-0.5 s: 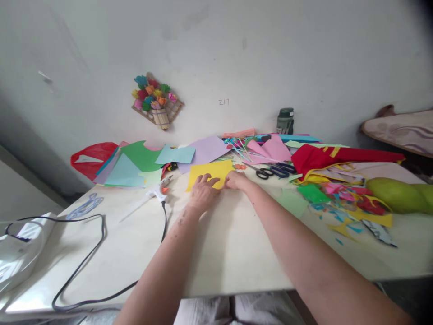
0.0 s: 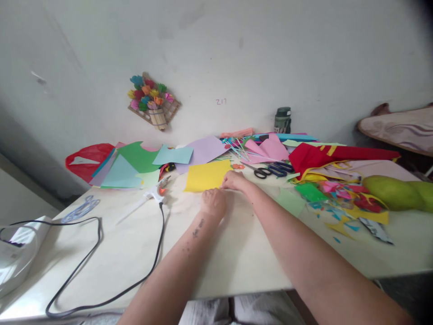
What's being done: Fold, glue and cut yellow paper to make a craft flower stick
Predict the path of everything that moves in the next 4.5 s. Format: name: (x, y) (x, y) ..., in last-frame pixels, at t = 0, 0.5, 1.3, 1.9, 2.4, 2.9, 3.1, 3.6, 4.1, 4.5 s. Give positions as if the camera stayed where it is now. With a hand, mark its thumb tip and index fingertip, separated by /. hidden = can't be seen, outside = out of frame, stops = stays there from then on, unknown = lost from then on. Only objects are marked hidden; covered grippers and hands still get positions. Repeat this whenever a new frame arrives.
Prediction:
left hand: (219, 199)/(220, 199) (216, 196)/(219, 192) (219, 197)/(219, 193) (221, 195)/(221, 188) (228, 193)/(224, 190) stops
right hand: (221, 189)/(224, 188) (220, 186)/(222, 188) (224, 187)/(228, 187) (227, 186)/(230, 187) (228, 187)/(230, 186) (233, 187)/(231, 186) (233, 187)/(232, 185) (232, 187)/(234, 186) stops

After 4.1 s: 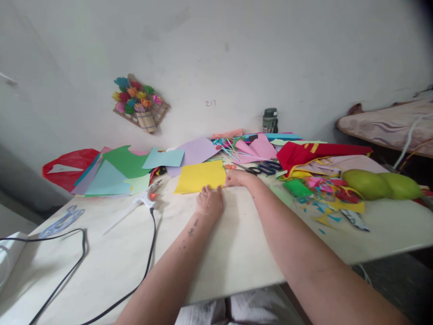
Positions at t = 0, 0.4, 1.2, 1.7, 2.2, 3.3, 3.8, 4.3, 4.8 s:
left hand: (222, 193)/(220, 188) (222, 192)/(219, 189) (224, 192)/(221, 188) (228, 194)/(220, 189) (225, 196)/(214, 189) (227, 196)/(216, 190) (226, 197)/(214, 189) (206, 194)/(208, 187) (197, 192)/(199, 191)
right hand: (225, 187)/(229, 187) (226, 187)/(229, 187) (226, 189)/(235, 176) (216, 177)/(218, 179) (219, 186)/(215, 185) (218, 185)/(215, 183) (217, 185)/(215, 186) (215, 185)/(218, 184) (218, 182)/(218, 182)

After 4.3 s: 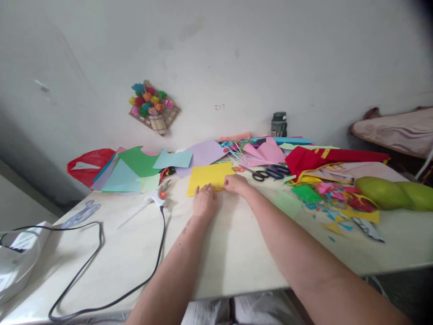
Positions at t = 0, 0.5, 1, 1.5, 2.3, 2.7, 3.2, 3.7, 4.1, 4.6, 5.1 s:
left hand: (214, 195)/(216, 188) (204, 193)/(206, 192) (206, 194)/(206, 190) (206, 194)/(204, 193) (206, 193)/(203, 193) (205, 193)/(203, 194) (203, 194)/(200, 191) (208, 192)/(199, 184) (208, 192)/(199, 185) (197, 194)/(193, 196) (197, 196)/(191, 199)
right hand: (222, 187)/(225, 185) (225, 184)/(226, 184) (216, 189)/(216, 189) (215, 191)/(218, 191) (215, 191)/(219, 191) (212, 189)/(219, 190) (212, 192)/(218, 190) (212, 190)/(218, 190) (214, 188)/(219, 187) (209, 192)/(218, 186) (209, 192)/(218, 186)

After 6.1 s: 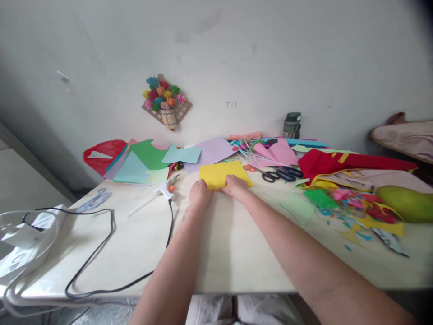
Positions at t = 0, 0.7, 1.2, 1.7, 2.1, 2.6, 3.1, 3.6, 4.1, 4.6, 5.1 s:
left hand: (211, 189)/(206, 187) (199, 191)/(196, 186) (216, 187)/(217, 183) (224, 194)/(219, 184) (206, 181)/(204, 178) (214, 181)/(215, 185) (211, 182)/(211, 183) (204, 180)/(204, 180) (199, 181)/(193, 176) (219, 188)/(221, 189) (227, 190)/(228, 189)
right hand: (216, 189)/(226, 183) (217, 189)/(226, 184) (219, 188)/(225, 184) (235, 180)/(235, 180) (235, 187)/(233, 187) (223, 189)/(223, 188) (224, 192)/(221, 190) (230, 194)/(226, 193) (233, 190)/(230, 189) (232, 190)/(231, 188) (235, 187)/(238, 178)

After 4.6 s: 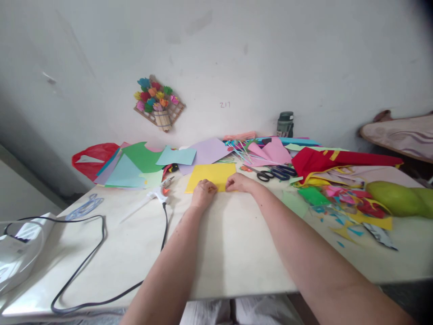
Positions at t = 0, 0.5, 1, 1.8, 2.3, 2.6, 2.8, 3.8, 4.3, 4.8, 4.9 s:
right hand: (228, 191)/(226, 189) (230, 188)/(233, 179) (231, 187)/(229, 188) (227, 188)/(223, 187) (226, 187)/(222, 189) (226, 186)/(223, 189) (226, 186)/(222, 188) (225, 189)/(226, 190) stops

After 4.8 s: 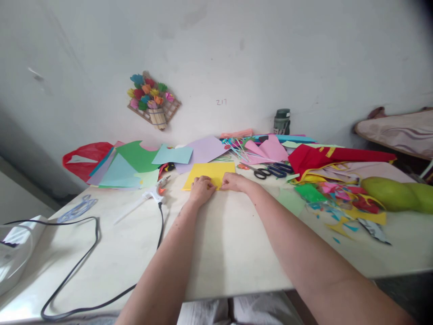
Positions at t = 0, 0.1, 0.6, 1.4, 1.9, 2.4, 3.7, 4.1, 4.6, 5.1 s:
right hand: (222, 189)/(225, 190) (222, 190)/(226, 190) (221, 189)/(227, 181) (233, 168)/(233, 171) (234, 170)/(234, 174) (229, 189)/(225, 187) (226, 185)/(219, 183) (226, 188)/(223, 189) stops

